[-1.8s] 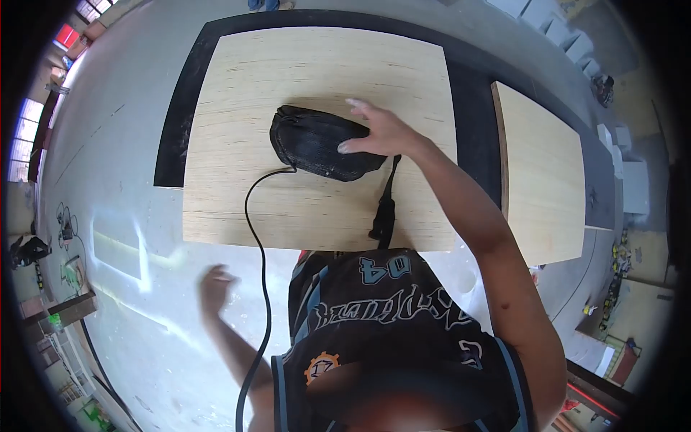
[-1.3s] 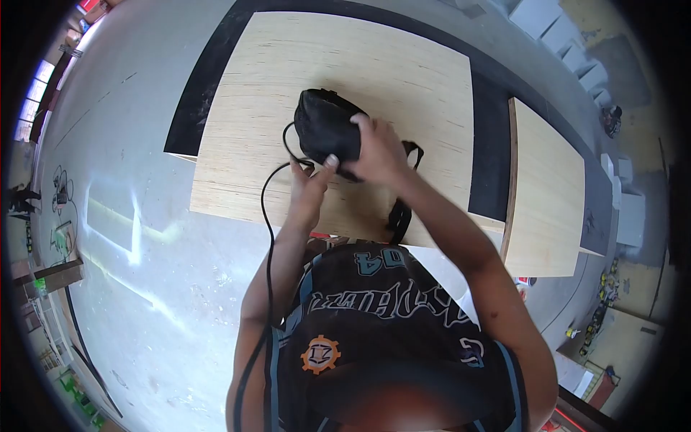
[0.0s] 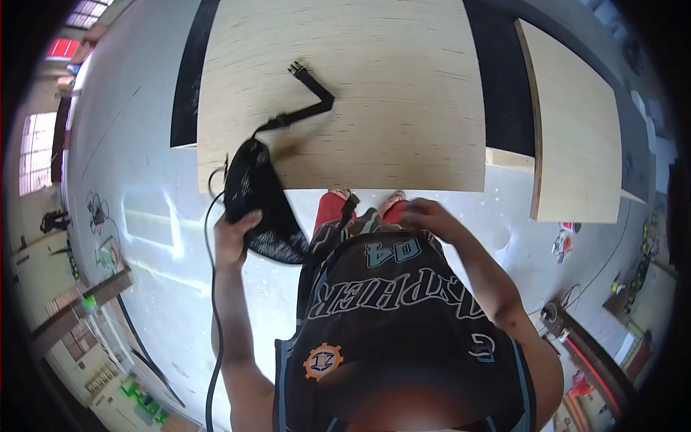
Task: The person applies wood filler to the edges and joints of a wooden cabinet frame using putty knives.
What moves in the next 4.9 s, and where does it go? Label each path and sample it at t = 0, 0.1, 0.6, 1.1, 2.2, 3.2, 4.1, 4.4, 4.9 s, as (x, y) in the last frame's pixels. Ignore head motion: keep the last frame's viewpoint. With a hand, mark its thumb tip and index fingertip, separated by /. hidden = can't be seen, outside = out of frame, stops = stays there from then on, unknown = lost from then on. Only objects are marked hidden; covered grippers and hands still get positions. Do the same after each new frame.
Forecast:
black waist bag: (261, 203) (251, 230) hidden hidden hidden hidden hidden hidden hidden
left hand: (259, 216)/(254, 203) (249, 244)/(243, 231) (260, 326)/(273, 333) (268, 289)/(279, 297) (269, 292)/(276, 296) (276, 290)/(283, 290) (258, 302)/(261, 304) (268, 250)/(275, 252) (431, 307)/(429, 306)
right hand: (407, 218)/(401, 212) (447, 235)/(449, 233) (443, 254)/(443, 252) (455, 264)/(456, 260) (425, 280)/(427, 275) (394, 231)/(393, 223) (393, 281)/(392, 276) (414, 270)/(411, 273) (460, 323)/(459, 317)

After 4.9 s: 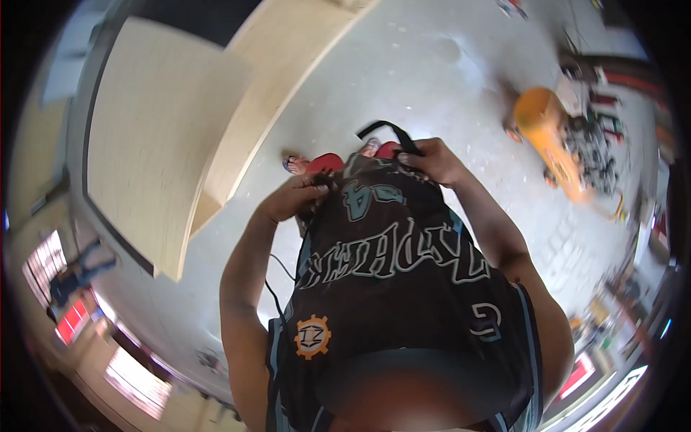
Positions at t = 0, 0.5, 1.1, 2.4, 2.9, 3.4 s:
left hand: (325, 187)/(333, 188) (452, 143)/(442, 152) (576, 87)/(561, 85) (596, 38)/(587, 37) (575, 12)/(571, 15) outside/(580, 3)
right hand: (406, 164)/(400, 159) (476, 152)/(474, 151) (554, 102)/(552, 102) (592, 45)/(590, 43) (593, 15)/(591, 17) (590, 2)/(587, 1)

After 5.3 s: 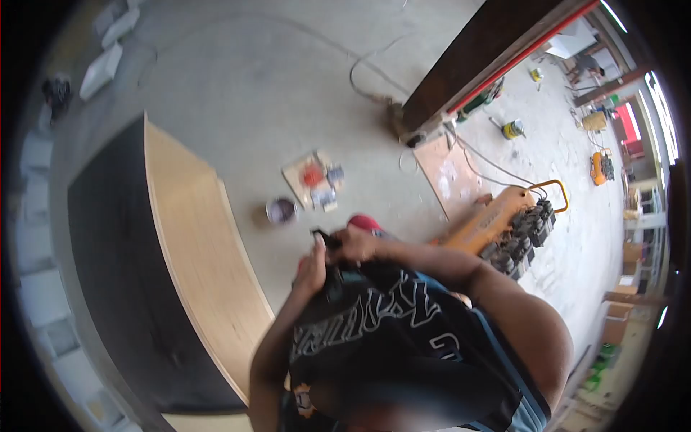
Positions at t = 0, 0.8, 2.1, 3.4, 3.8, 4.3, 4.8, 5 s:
putty knife with pale handle: (323, 198) (323, 198) (323, 198) (323, 198) (323, 198) (323, 198) (325, 187) (295, 175)
flat metal scraper blade: (317, 196) (317, 196) (317, 196) (317, 196) (317, 196) (317, 196) (318, 184) (289, 172)
left hand: (319, 241)/(322, 240) (320, 297)/(317, 295) outside (350, 337)/(344, 337) (325, 317)/(322, 323) (319, 211)/(316, 214) (320, 191)/(317, 191) (294, 181)/(293, 177)
right hand: (327, 260)/(332, 252) (371, 252)/(373, 247) unknown

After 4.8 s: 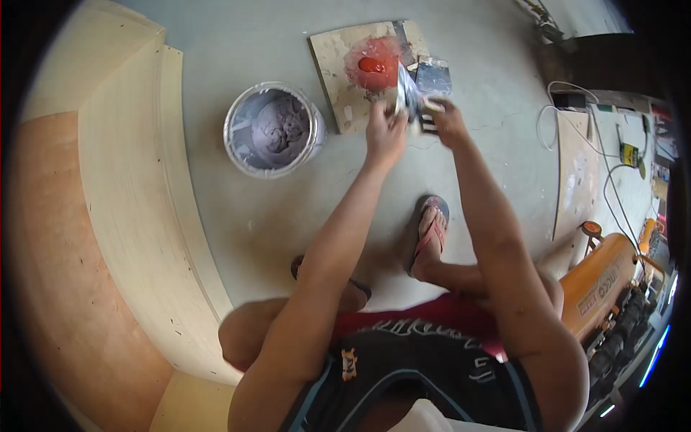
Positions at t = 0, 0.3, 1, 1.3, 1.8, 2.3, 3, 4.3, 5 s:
putty knife with pale handle: (418, 105) outside (298, 25) (313, 72) (327, 109) (281, 139) (223, 133) (254, 110) (245, 122)
flat metal scraper blade: (403, 90) outside (170, 204) (226, 190) (256, 155) (240, 223) (215, 184) (202, 151) (167, 163)
left hand: (404, 111)/(394, 106) (344, 22)/(340, 8) (142, 207)/(150, 179) (199, 168)/(222, 149) (234, 130)/(248, 126) outside (196, 174)/(200, 162) (189, 171)/(188, 154) (165, 185)/(159, 169)
right hand: (422, 106)/(426, 102) (376, 25)/outside (318, 23)/(313, 18) (329, 57)/(330, 54) (344, 120)/(348, 106) (322, 124)/(317, 109) (261, 129)/(259, 116) (283, 88)/(275, 72) (276, 114)/(268, 104)

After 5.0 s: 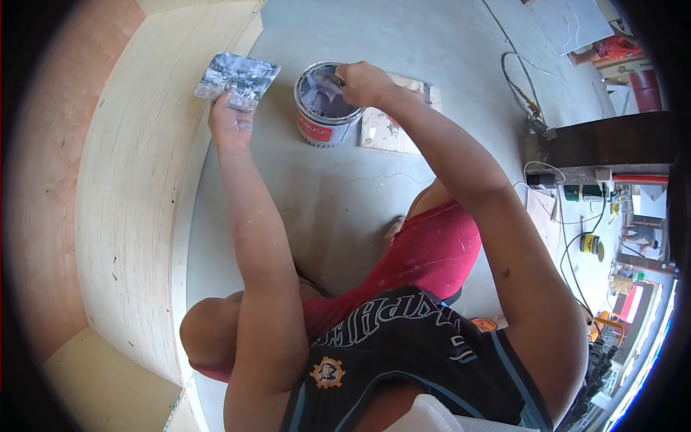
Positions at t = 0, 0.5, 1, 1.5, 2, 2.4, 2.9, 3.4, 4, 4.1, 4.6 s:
putty knife with pale handle: (328, 80) (314, 89) (339, 65) (393, 49) (370, 39) (378, 49) (381, 31) outside (374, 20) (380, 44) (404, 14)
flat metal scraper blade: (238, 80) (233, 90) (237, 84) (329, 37) (326, 47) (314, 27) (304, 24) (332, 52) (344, 49) (334, 42) (298, 51)
left hand: (231, 90)/(228, 80) (222, 98)/(224, 90) (231, 90)/(232, 79) (314, 54)/(311, 33) (319, 65)/(312, 37) (298, 51)/(290, 21) (303, 45)/(291, 20) (319, 63)/(321, 42) (327, 64)/(324, 33) (317, 63)/(315, 28) (278, 61)/(279, 37)
right hand: (350, 86)/(343, 82) (325, 96)/(323, 94) (362, 69)/(358, 53) (403, 61)/(394, 40) (394, 67)/(374, 41) (393, 62)/(381, 42) (403, 34)/(402, 29) (440, 15)/(437, 8) (404, 57)/(385, 29) (399, 59)/(376, 37) (437, 29)/(419, 16)

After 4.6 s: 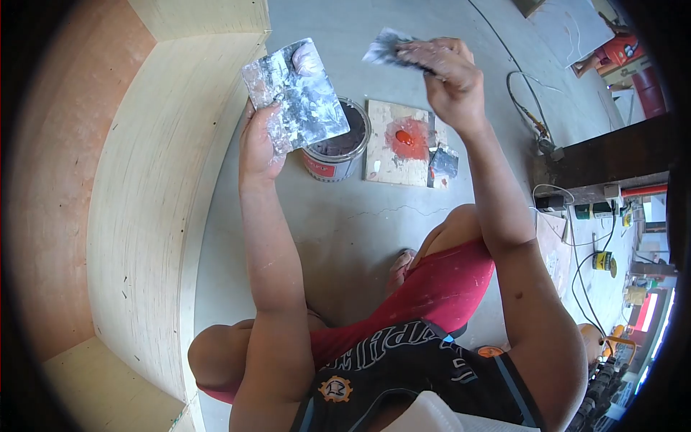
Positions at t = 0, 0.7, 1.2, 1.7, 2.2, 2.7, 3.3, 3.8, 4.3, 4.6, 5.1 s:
putty knife with pale handle: (396, 52) (364, 74) (369, 70) (342, 81) (364, 80) (388, 68) (391, 91) (433, 151) (423, 143) (422, 146) (454, 115)
flat metal scraper blade: (295, 95) (319, 106) (256, 86) (286, 90) (317, 87) (263, 83) (303, 74) (293, 110) (293, 109) (313, 105) (382, 110)
left hand: (275, 106)/(276, 80) (310, 111)/(312, 88) (247, 98)/(234, 81) (290, 111)/(272, 84) (315, 109)/(301, 71) (267, 95)/(245, 71) (284, 94)/(276, 67) (282, 123)/(278, 102) (284, 120)/(280, 102) (310, 113)/(307, 99) (385, 125)/(378, 104)
right hand: (430, 65)/(410, 53) (382, 103)/(361, 96) (385, 88)/(366, 75) (374, 105)/(351, 91) (406, 94)/(378, 83) (399, 85)/(387, 69) (408, 104)/(389, 91) (437, 162)/(429, 152) (422, 156)/(418, 151) (430, 150)/(425, 143) (472, 130)/(460, 117)

